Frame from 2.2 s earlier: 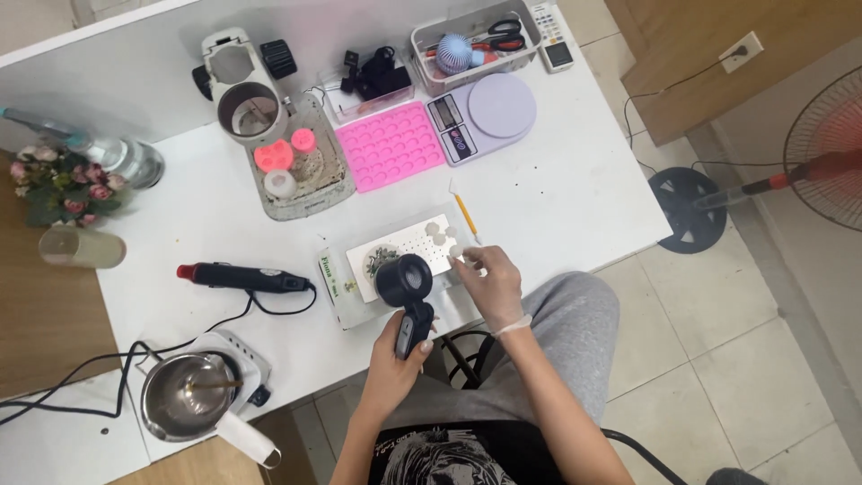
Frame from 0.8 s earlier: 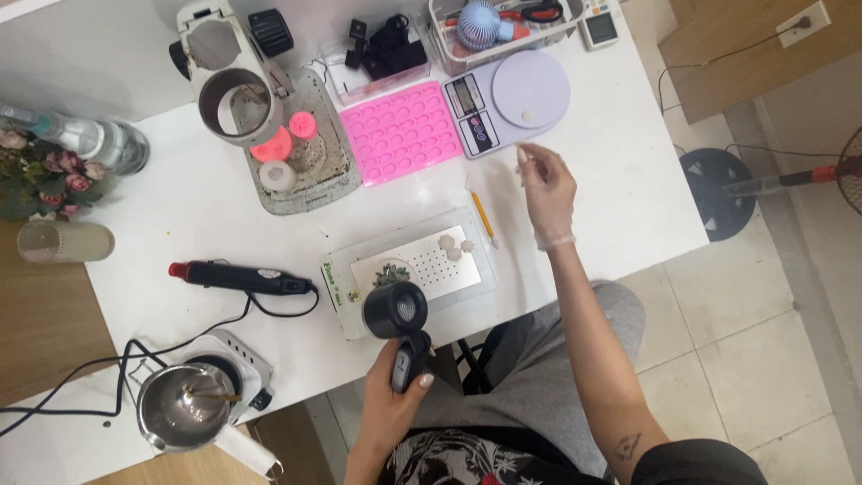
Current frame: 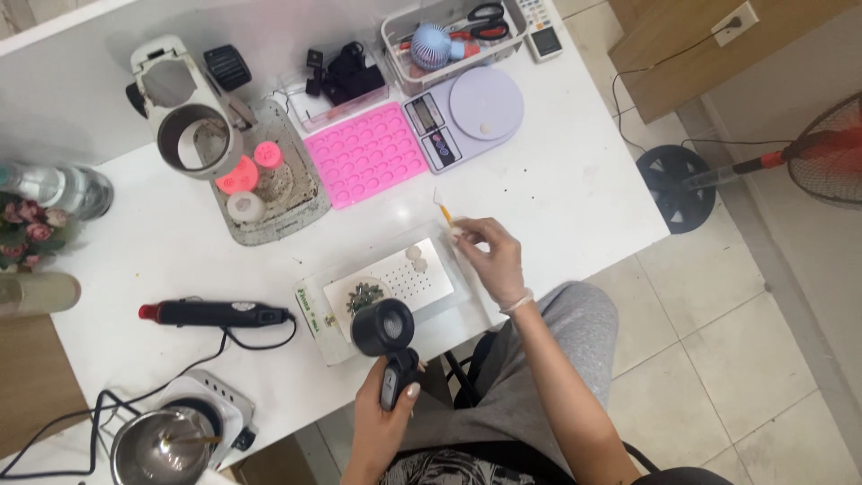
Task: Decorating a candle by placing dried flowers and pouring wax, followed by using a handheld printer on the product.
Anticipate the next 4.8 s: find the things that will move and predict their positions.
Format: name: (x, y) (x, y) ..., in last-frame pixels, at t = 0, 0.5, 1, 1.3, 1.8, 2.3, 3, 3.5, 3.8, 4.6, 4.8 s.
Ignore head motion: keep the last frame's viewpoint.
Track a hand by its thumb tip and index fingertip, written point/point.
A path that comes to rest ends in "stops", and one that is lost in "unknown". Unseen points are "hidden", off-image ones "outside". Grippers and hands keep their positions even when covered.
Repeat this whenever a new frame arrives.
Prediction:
small white wax disc: (457, 230) (497, 131) (501, 133) (494, 129) stops
small white wax disc: (414, 253) (414, 253) (414, 253) (414, 253) (414, 253) hidden hidden hidden (447, 223) (488, 109) (480, 113)
small white wax disc: (420, 264) (420, 264) (420, 264) (420, 264) hidden hidden hidden hidden (455, 225) (497, 130) (506, 110)
right hand: (458, 239)/(458, 220) (498, 131)/(501, 122) (503, 139)/(510, 133) (446, 218)/(449, 193) (404, 263)/(422, 232) (411, 255)/(420, 235) (419, 253)/(432, 236) (430, 262)/(434, 235) (450, 236)/(446, 220) (487, 122)/(492, 103) (505, 107)/(504, 97)

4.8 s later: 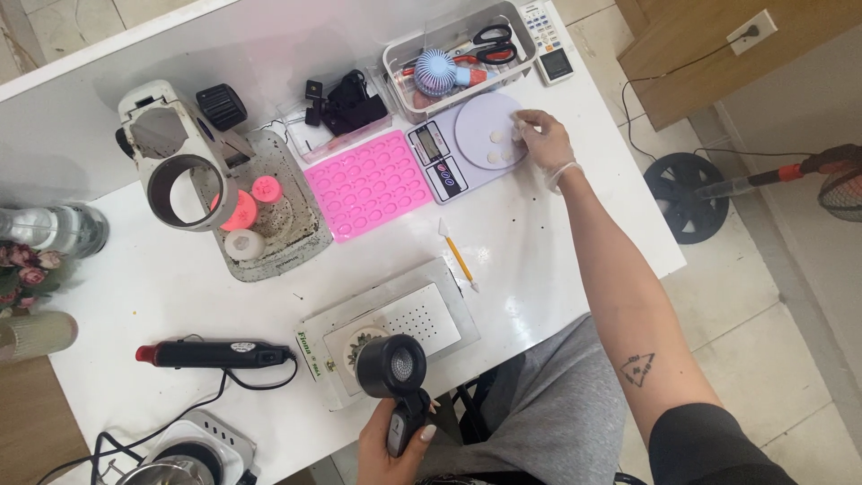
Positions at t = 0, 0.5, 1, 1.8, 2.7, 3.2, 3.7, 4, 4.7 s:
black handheld fan: (397, 384) (402, 387) (423, 355) (444, 326) (422, 310) (420, 310) (420, 315) (420, 311) (430, 301)
small white wax disc: (516, 132) (508, 136) (504, 147) stops
left hand: (428, 425)/(415, 394) (432, 428)/(416, 392) (427, 399)/(436, 385) (401, 408)/(382, 394) (316, 419)/(339, 415) (380, 442)/(402, 438) (307, 377)/(320, 381) (282, 302)/(273, 316) (398, 357)/(325, 318)
right hand: (515, 130)/(514, 119) (525, 138)/(521, 129) (477, 347)/(472, 311) (433, 315)/(433, 318) (416, 284)/(416, 309) (412, 283)/(415, 310) (407, 287)/(414, 317) (408, 285)/(416, 316) (430, 273)/(425, 301)

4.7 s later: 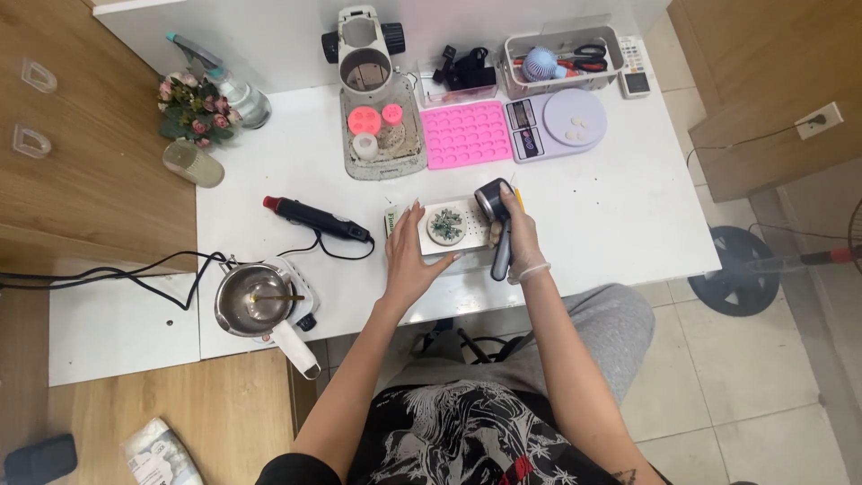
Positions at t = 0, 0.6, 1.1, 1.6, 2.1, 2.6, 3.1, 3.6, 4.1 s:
black handheld fan: (497, 217) (514, 214) (505, 210) (503, 206) stops
round candle with green decoration: (446, 225) (449, 214) (466, 212) (465, 219) stops
left hand: (458, 256)/(417, 203) (457, 235)/(413, 194) (472, 238)/(434, 189) (424, 184)/(415, 192) (432, 176)/(427, 178) stops
right hand: (505, 191)/(492, 218) (530, 186)/(513, 212) (517, 183)/(501, 211) (513, 180)/(503, 209) (506, 184)/(496, 213) (502, 184)/(499, 219) (504, 179)/(497, 214) stops

